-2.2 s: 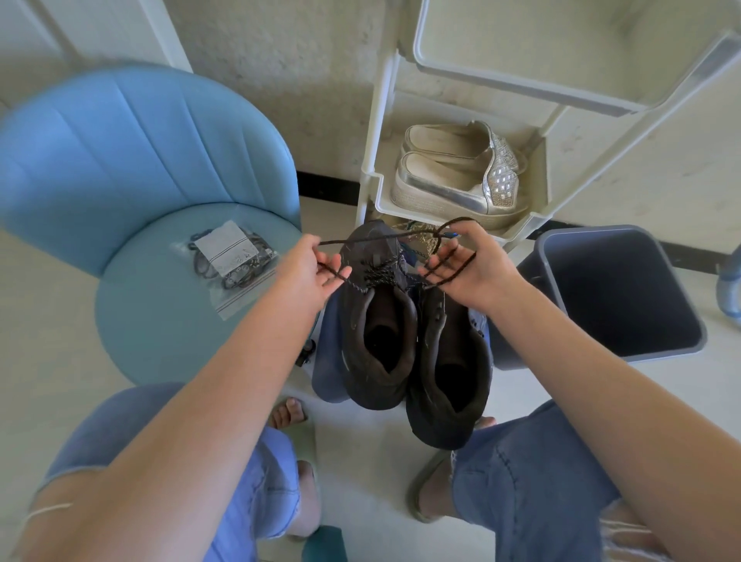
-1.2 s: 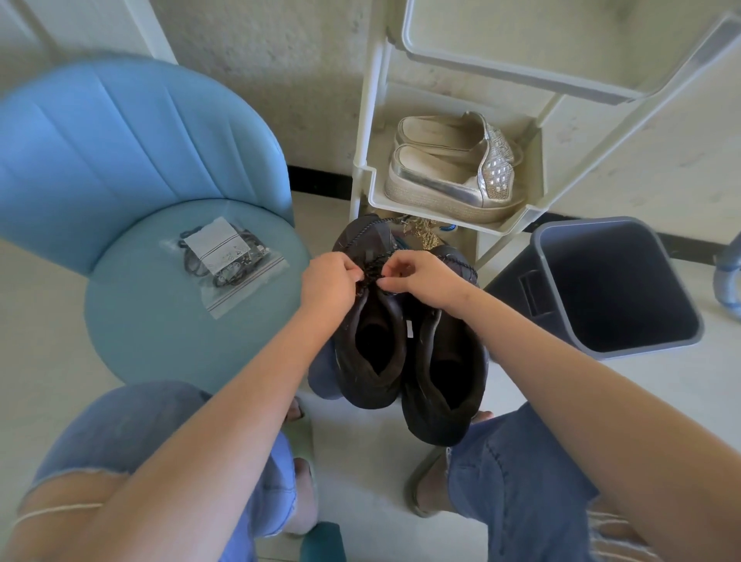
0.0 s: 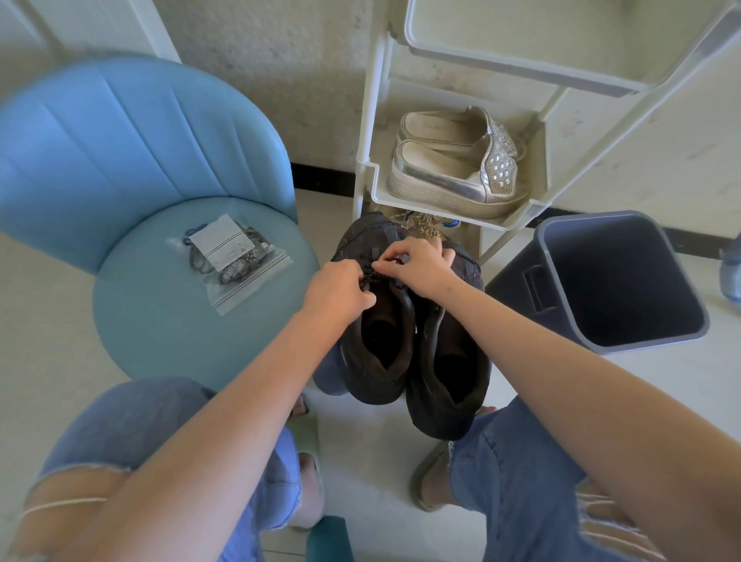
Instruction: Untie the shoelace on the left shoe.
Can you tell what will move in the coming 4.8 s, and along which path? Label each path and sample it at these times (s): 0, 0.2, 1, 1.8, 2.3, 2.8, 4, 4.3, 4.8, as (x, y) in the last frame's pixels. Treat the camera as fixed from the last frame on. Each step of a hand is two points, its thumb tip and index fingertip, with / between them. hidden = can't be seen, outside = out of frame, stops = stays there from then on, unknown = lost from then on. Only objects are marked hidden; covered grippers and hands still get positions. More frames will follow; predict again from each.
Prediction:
black shoelace: (372, 269) (405, 264) (403, 260) (390, 267) (373, 270) (409, 253) (398, 254) (359, 258) (400, 258)
left hand: (365, 292)/(361, 285) (363, 293)/(359, 278) (366, 292)/(362, 285) (367, 291)/(359, 277) (366, 292)/(360, 281) (387, 270)/(384, 251) (389, 274)/(393, 267) (318, 232)/(318, 230) (405, 278)/(410, 260)
right hand: (375, 254)/(377, 260) (440, 229)/(435, 232) (427, 220)/(425, 221) (389, 243)/(380, 230) (372, 272)/(366, 267) (421, 220)/(431, 220) (399, 302)/(409, 301) (401, 303)/(409, 309) (398, 303)/(410, 309)

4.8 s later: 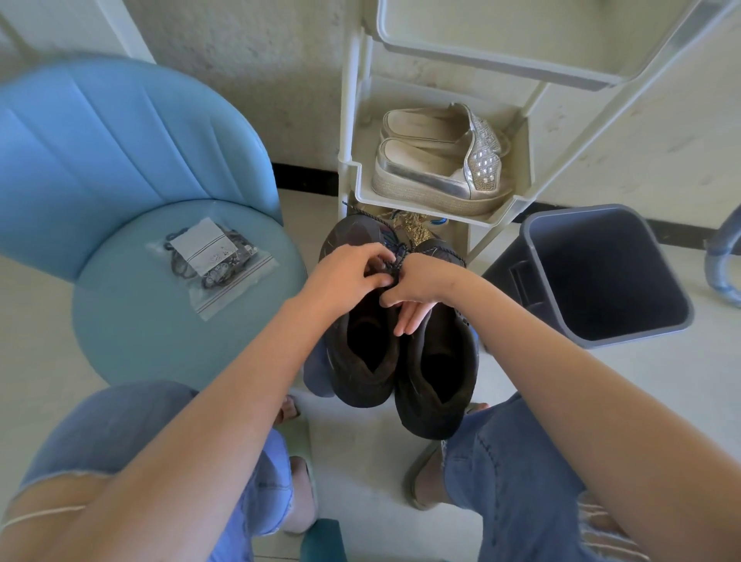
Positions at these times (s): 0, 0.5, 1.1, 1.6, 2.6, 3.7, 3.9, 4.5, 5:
black shoelace: (384, 257) (381, 255) (353, 253) (373, 266) (375, 265) (378, 265) (370, 260) (371, 263) (367, 272)
left hand: (389, 278)/(394, 259) (375, 251)/(368, 253) (289, 205)/(299, 207) (368, 274)/(372, 268) (365, 279)/(353, 269) (374, 293)/(352, 301) (372, 295)/(352, 298) (373, 290)/(355, 297) (369, 293)/(349, 301)
right hand: (384, 304)/(396, 309) (384, 304)/(396, 310) (385, 305)/(393, 310) (383, 307)/(393, 311) (385, 251)/(390, 257) (391, 252)/(391, 266) (384, 256)/(365, 252) (371, 253)/(367, 256) (368, 278)/(360, 277)

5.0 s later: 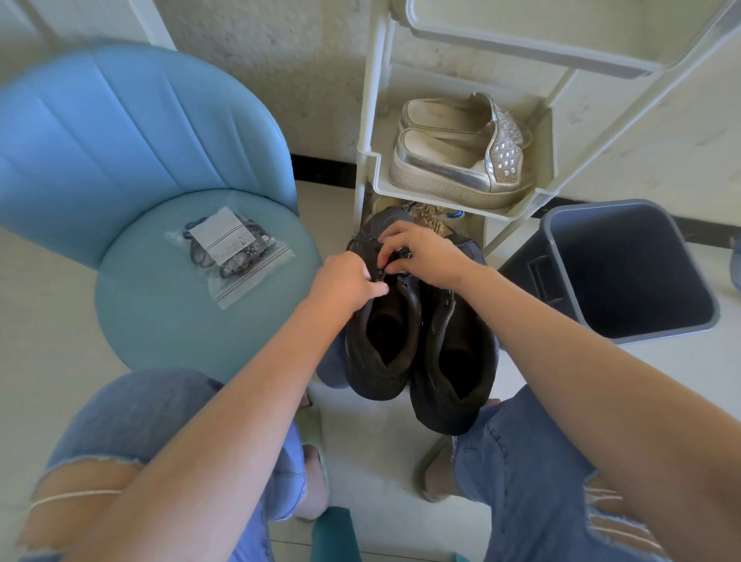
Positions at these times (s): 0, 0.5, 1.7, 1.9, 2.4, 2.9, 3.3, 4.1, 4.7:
black shoelace: (384, 264) (379, 260) (386, 261) (387, 261) (381, 262) (412, 238) (387, 264) (429, 248) (404, 261)
left hand: (386, 286)/(367, 293) (388, 285)/(374, 283) (392, 288)/(348, 236) (389, 288)/(348, 241) (389, 289)/(356, 254) (387, 287)/(351, 252) (390, 288)/(360, 264) (388, 260)/(399, 258) (414, 276)/(398, 276)
right hand: (386, 271)/(377, 269) (383, 255)/(381, 257) (384, 270)/(376, 263) (387, 257)/(386, 258) (381, 266)/(371, 262) (443, 208)/(432, 204) (383, 264)/(380, 261) (477, 242)/(471, 234) (396, 263)/(421, 266)

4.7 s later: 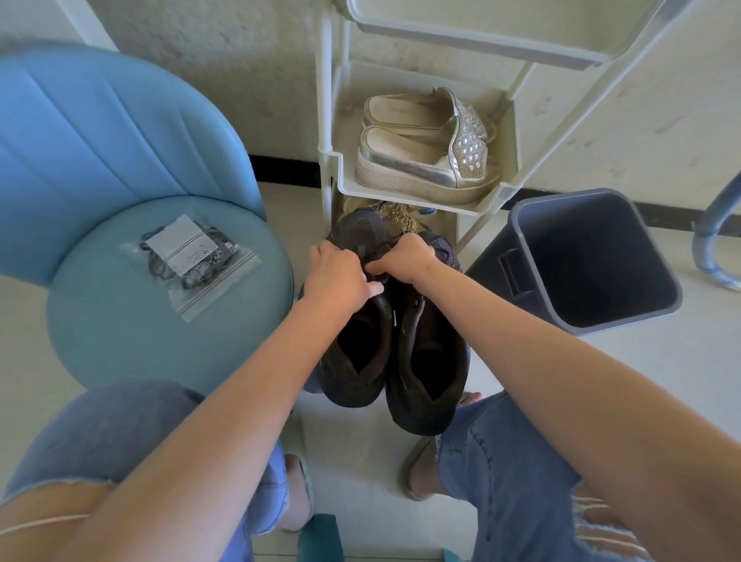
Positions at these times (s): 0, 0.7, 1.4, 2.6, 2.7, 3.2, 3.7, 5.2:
black shoelace: (373, 262) (377, 256) (381, 253) (371, 261) (384, 234) (369, 263) (387, 245) (357, 257)
left hand: (383, 277)/(368, 277) (384, 279)/(374, 279) (385, 278)/(372, 279) (385, 277)/(376, 284) (384, 278)/(374, 284) (385, 278)/(374, 282) (365, 263)/(357, 263) (358, 280)/(346, 258)
right hand: (365, 265)/(391, 266) (379, 237)/(397, 247) (376, 227)/(398, 250) (370, 255)/(388, 264) (389, 220)/(391, 233) (367, 267)/(396, 274) (410, 229)/(422, 244) (359, 254)/(361, 260)

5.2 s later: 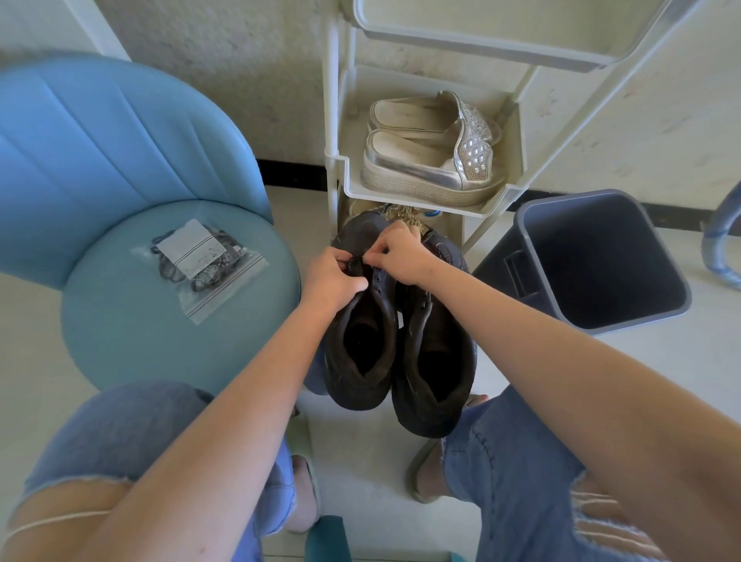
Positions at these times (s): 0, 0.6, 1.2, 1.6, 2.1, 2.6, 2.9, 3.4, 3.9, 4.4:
black shoelace: (364, 260) (364, 267) (366, 260) (362, 248) (339, 244) (363, 243) (376, 244) (360, 249) (333, 249) (363, 264)
left hand: (364, 282)/(352, 260) (356, 257)/(356, 262) (359, 248)/(359, 259) (353, 238)/(351, 220) (302, 217)/(318, 223) (363, 264)/(367, 251) (385, 266)/(375, 251) (347, 229)/(347, 233) (303, 218)/(306, 215) (370, 270)/(362, 260)
right hand: (365, 256)/(368, 262) (368, 289)/(367, 273) (385, 281)/(376, 272) (383, 282)/(369, 270) (382, 282)/(370, 271) (364, 256)/(368, 251) (382, 260)/(381, 264) (358, 292)/(362, 254) (372, 284)/(363, 264) (374, 286)/(362, 264)

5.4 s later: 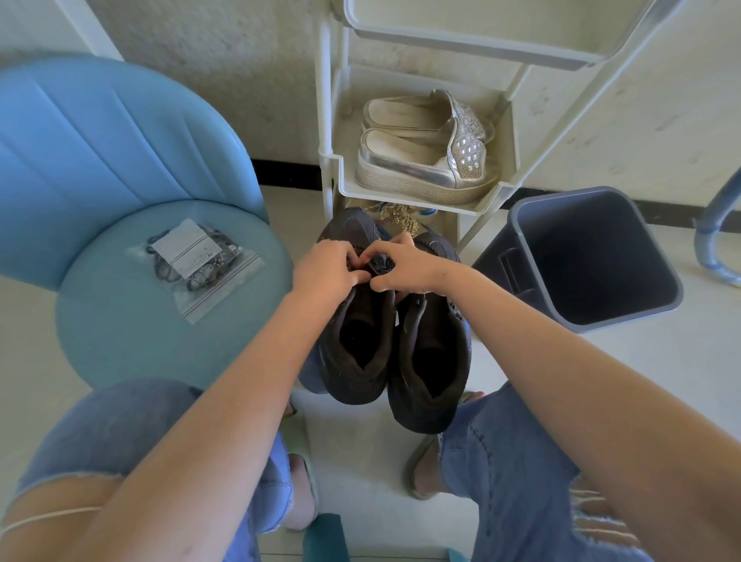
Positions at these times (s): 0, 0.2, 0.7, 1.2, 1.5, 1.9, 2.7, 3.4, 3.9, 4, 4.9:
black shoelace: (359, 263) (360, 261) (343, 254) (352, 251) (352, 258) (366, 252) (370, 243) (388, 234) (355, 252) (352, 252) (371, 248)
left hand: (371, 274)/(359, 264) (366, 261)/(363, 264) (314, 233)/(323, 243) (341, 258)/(332, 257) (355, 270)/(332, 256) (341, 265)/(322, 253) (342, 264)/(332, 258) (339, 265)/(331, 254) (343, 265)/(331, 266) (340, 265)/(331, 266) (334, 262)/(327, 254)
right hand: (369, 283)/(359, 259) (370, 283)/(360, 258) (371, 281)/(356, 260) (359, 253)/(354, 252) (357, 259)/(354, 258) (384, 236)/(383, 238) (380, 222)/(371, 203) (441, 195)/(438, 200) (338, 270)/(347, 265) (350, 256)/(355, 257) (387, 214)/(387, 227)

